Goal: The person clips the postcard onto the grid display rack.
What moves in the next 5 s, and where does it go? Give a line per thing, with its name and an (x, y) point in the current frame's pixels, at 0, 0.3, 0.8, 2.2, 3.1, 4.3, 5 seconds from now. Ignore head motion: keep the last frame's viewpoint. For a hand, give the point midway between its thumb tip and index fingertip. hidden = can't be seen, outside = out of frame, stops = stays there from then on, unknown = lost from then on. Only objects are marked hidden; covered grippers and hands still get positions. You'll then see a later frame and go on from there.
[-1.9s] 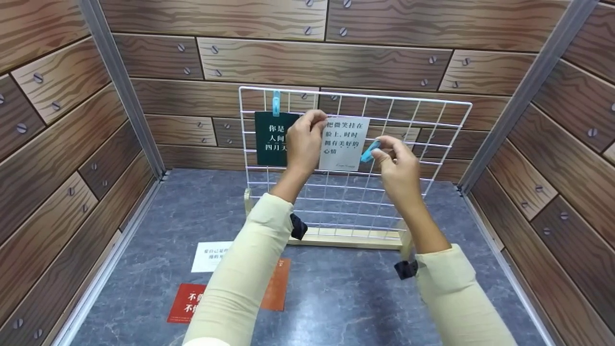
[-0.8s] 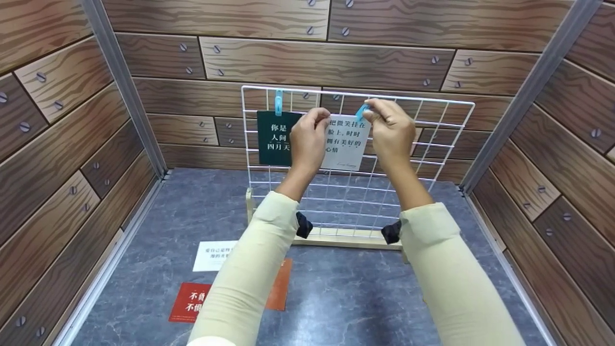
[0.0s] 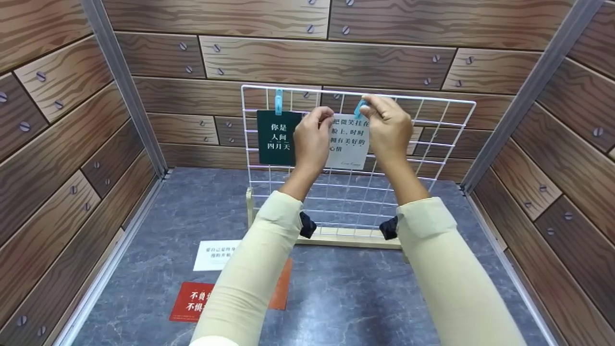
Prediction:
left hand: (341, 122) (342, 122) (341, 122) (341, 122) (332, 124) (279, 244) (272, 260)
right hand: (369, 108) (369, 107) (367, 105) (366, 107) (370, 108) (453, 234) (444, 293)

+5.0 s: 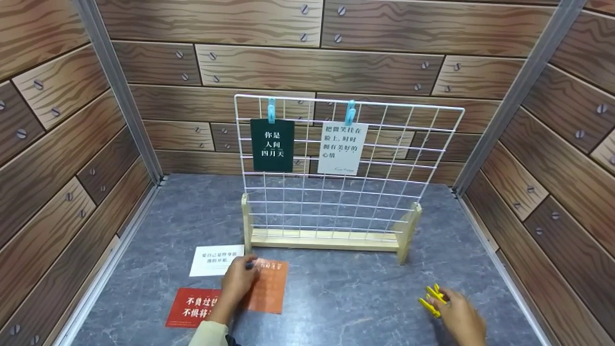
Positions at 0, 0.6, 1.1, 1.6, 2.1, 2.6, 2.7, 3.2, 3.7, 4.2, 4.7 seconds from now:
orange postcard: (268, 286) (268, 286) (267, 287) (266, 291) (273, 292) (284, 290) (286, 290) (294, 288) (308, 284) (326, 276) (344, 259)
yellow clothespin: (429, 307) (429, 307) (426, 301) (423, 301) (421, 299) (421, 299) (421, 298) (418, 292) (409, 281) (404, 264) (407, 250)
left hand: (269, 264) (270, 262) (270, 262) (268, 263) (276, 262) (282, 263) (284, 262) (291, 260) (305, 256) (321, 248) (337, 235)
right hand: (437, 294) (436, 304) (433, 301) (427, 303) (424, 300) (421, 303) (420, 302) (419, 292) (411, 282) (408, 264) (414, 248)

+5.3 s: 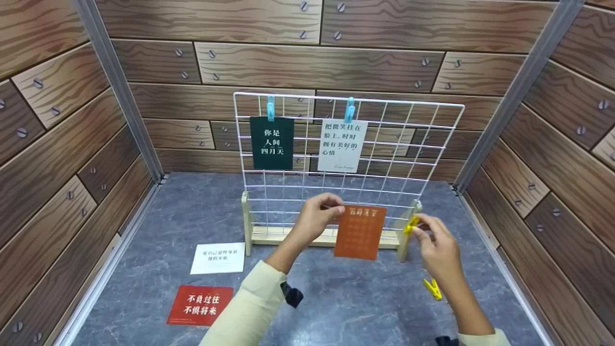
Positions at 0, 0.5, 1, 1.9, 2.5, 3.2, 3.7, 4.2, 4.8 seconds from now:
orange postcard: (360, 232) (376, 213) (387, 194) (406, 157) (408, 153) stops
yellow clothespin: (411, 226) (416, 209) (422, 195) (430, 164) (434, 148) (429, 123) (423, 119) (421, 116) (419, 115)
left hand: (352, 212) (366, 195) (377, 175) (398, 140) (399, 135) stops
right hand: (419, 225) (425, 208) (431, 195) (438, 163) (444, 148) (439, 122) (434, 117) (432, 114) (431, 113)

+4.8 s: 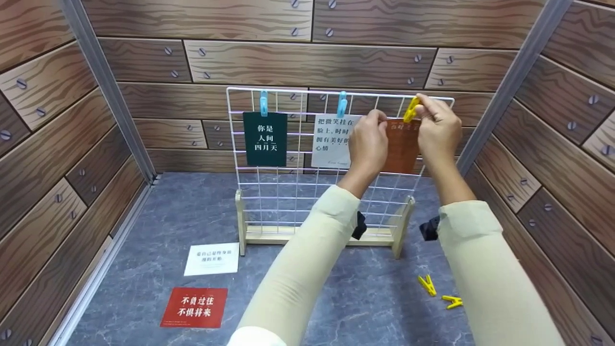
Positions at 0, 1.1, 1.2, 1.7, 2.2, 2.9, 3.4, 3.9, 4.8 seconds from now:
left hand: (392, 128) (394, 127) (393, 127) (392, 126) (388, 129) (342, 161) (281, 202) (226, 235) (210, 249)
right hand: (423, 106) (423, 106) (423, 106) (425, 106) (425, 106) (444, 142) (455, 208) (456, 249) (429, 267)

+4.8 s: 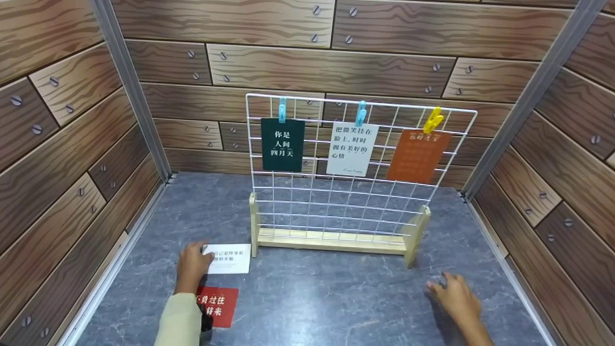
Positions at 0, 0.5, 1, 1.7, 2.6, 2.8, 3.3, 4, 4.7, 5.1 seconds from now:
white landscape postcard with two lines of text: (227, 259) (226, 258) (227, 260) (225, 258) (232, 259) (241, 258) (265, 249) (295, 231) (301, 215) (300, 215)
yellow clothespin: hidden hidden hidden (436, 290) (432, 284) (425, 283) (406, 273) (380, 255) (355, 237) (344, 226)
left hand: (222, 249) (224, 251) (221, 252) (211, 246) (216, 247) (226, 245) (250, 238) (279, 223) (287, 209) (287, 207)
right hand: (440, 279) (434, 281) (436, 279) (437, 290) (432, 285) (425, 283) (408, 274) (385, 256) (363, 240) (353, 226)

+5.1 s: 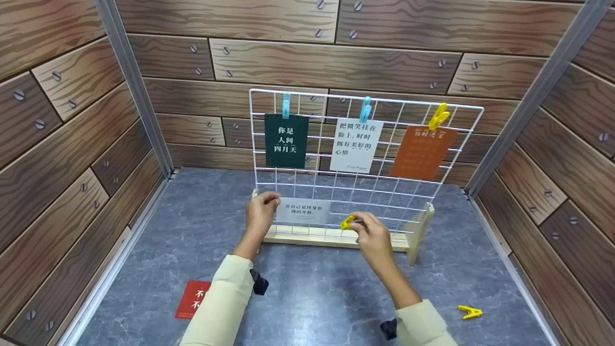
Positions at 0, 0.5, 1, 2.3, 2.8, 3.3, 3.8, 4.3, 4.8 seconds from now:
yellow clothespin: (347, 223) (329, 209) (315, 200) (307, 196) stops
left hand: (290, 203) (289, 204) (289, 204) (289, 204) (288, 205) (288, 205) (285, 207) (270, 231) (233, 258)
right hand: (356, 223) (339, 210) (324, 202) (316, 196) (315, 195) (316, 197) (334, 200) (386, 235) (428, 272)

